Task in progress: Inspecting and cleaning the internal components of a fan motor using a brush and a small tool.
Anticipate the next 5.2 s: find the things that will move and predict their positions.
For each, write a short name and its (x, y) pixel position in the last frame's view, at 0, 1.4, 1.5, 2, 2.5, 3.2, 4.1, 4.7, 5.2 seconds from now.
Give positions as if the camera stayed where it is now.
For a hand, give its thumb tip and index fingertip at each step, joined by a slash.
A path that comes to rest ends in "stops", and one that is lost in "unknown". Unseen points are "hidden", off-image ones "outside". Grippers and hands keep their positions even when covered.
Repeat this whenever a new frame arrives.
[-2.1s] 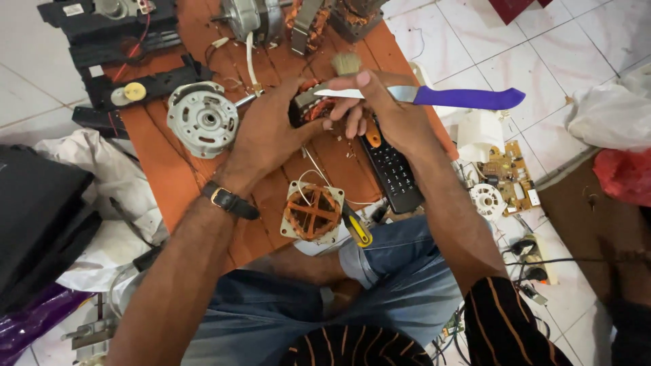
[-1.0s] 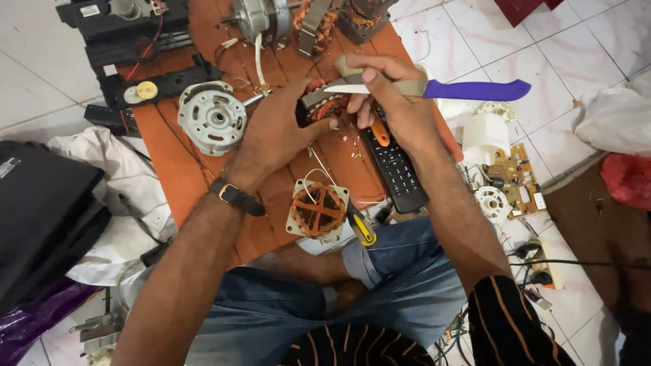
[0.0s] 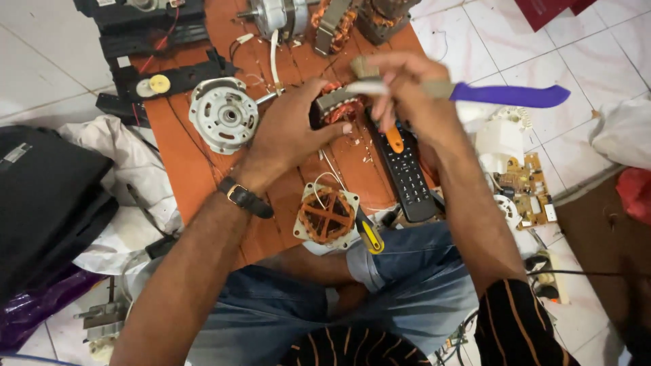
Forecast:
knife with purple handle: (456, 93) (437, 106) (453, 95) (509, 66) (444, 8) (430, 26) (434, 22) (436, 9) (438, 14)
motor stator with red copper windings: (338, 104) (333, 105) (337, 104) (340, 101) (334, 93) stops
left hand: (349, 129)/(330, 94) (353, 133)/(331, 99) (353, 133)/(332, 94) (350, 130)/(335, 95) (350, 123)/(327, 92) (346, 124)/(323, 88) (347, 124)/(323, 88) (345, 125)/(321, 79) (345, 122)/(325, 87)
right hand: (379, 77)/(363, 69) (369, 100)/(355, 94) (385, 84)/(378, 74) (447, 38)/(417, 15) (384, 19)/(362, 49) (366, 46)/(359, 64) (367, 44)/(362, 61) (358, 51)/(364, 77) (360, 50)/(367, 75)

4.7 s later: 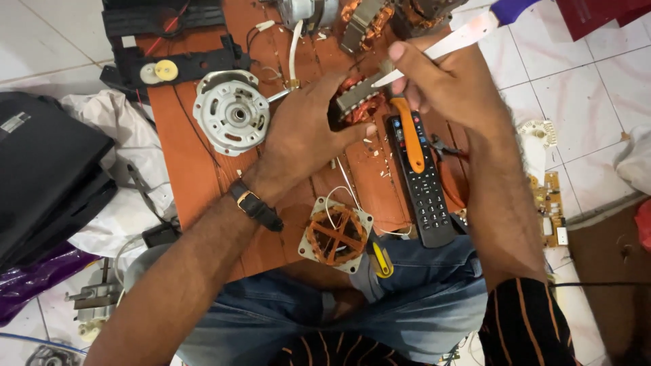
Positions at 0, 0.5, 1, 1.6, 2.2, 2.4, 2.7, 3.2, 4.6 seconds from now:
knife with purple handle: (492, 17) (493, 23) (494, 20) (497, 27) (482, 46) (483, 47) (491, 35) (482, 44) (486, 55)
left hand: (367, 133)/(347, 79) (368, 130)/(350, 88) (370, 130)/(349, 91) (371, 133)/(351, 96) stops
right hand: (394, 54)/(396, 83) (396, 52)/(399, 81) (390, 59)/(389, 76) (395, 56)/(400, 81) (389, 68)/(390, 89) (388, 69)/(389, 92) (384, 71)/(390, 93) (381, 78)/(387, 98) (387, 74)/(390, 95)

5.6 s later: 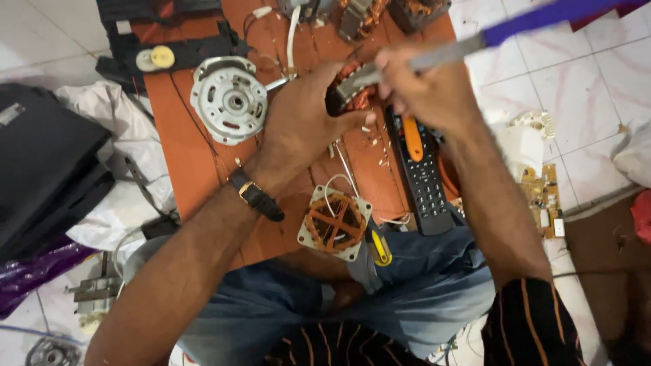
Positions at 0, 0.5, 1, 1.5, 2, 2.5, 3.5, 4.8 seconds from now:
knife with purple handle: (485, 39) (479, 49) (493, 36) (489, 36) (480, 71) (484, 79) (492, 65) (483, 97)
right hand: (378, 64)/(388, 90) (383, 63)/(386, 86) (384, 57)/(392, 85) (384, 59)/(386, 81) (377, 73)/(385, 97) (386, 71)/(386, 93) (394, 71)/(385, 77) (392, 86)/(384, 106)

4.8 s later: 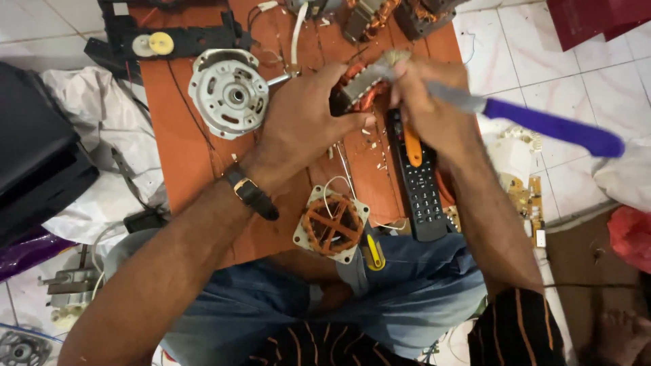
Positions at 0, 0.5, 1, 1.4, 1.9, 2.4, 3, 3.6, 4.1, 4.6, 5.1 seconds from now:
knife with purple handle: (488, 107) (469, 144) (472, 132) (486, 132) (482, 121) (475, 129) (483, 115) (481, 116) (473, 139) (462, 153) (487, 136)
right hand: (398, 89)/(389, 109) (384, 89)/(386, 119) (392, 78)/(386, 105) (393, 92)/(390, 119) (402, 74)/(400, 106) (391, 81)/(396, 112) (402, 73)/(391, 98) (397, 79)/(395, 107) (392, 85)/(391, 115) (395, 89)/(381, 100) (398, 91)/(395, 118)

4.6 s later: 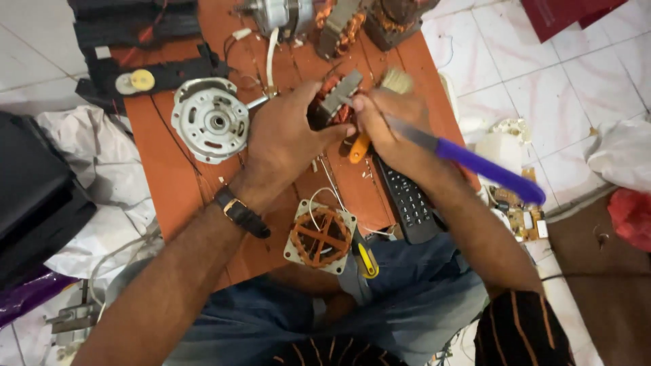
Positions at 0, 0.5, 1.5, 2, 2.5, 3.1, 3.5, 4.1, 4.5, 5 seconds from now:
knife with purple handle: (440, 147) (461, 131) (426, 223) (333, 239) (361, 262) (359, 255) (432, 193) (459, 174) (458, 226) (458, 226)
motor stator with red copper windings: (338, 97) (335, 95) (328, 89) (326, 104) (330, 88) stops
paintbrush with orange handle: (376, 118) (376, 118) (376, 118) (334, 141) (355, 136) (359, 142) (362, 132) (362, 132) (362, 132) (357, 136)
left hand: (350, 129)/(328, 91) (353, 129)/(327, 91) (339, 117)/(323, 73) (338, 115)/(316, 94) (338, 116)/(322, 76) stops
right hand: (369, 92)/(356, 104) (372, 94)/(373, 120) (372, 128)/(362, 122) (340, 153)/(334, 130) (348, 145)/(337, 135) (350, 155)/(359, 120) (398, 77)/(398, 55) (412, 99)/(407, 66) (406, 82)/(387, 64) (349, 149)/(360, 128)

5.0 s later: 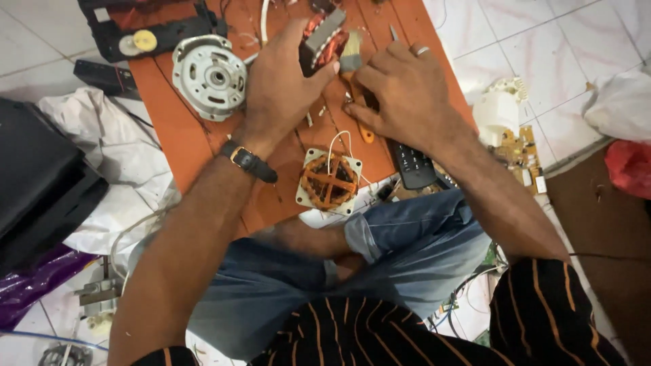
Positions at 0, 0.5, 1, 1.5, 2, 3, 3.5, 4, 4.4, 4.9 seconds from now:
paintbrush with orange handle: (357, 89) (353, 87) (389, 57) (385, 13) (401, 9) (369, 99) (410, 46) (421, 19) (418, 20) (403, 23)
left hand: (332, 68)/(316, 24) (332, 67)/(316, 27) (337, 68)/(315, 23) (337, 71)/(320, 33) (336, 75)/(321, 28) (342, 72)/(318, 26) (341, 74)/(322, 25) (336, 58)/(310, 2) (338, 56)/(316, 8) (339, 57)/(319, 12)
right hand: (350, 104)/(360, 80) (364, 94)/(349, 85) (384, 66)/(388, 54) (370, 21)/(383, 9) (378, 24)/(397, 14) (362, 102)/(372, 98) (380, 72)/(390, 68) (424, 15)/outside (423, 23)/(438, 26) (418, 40)/(420, 36)

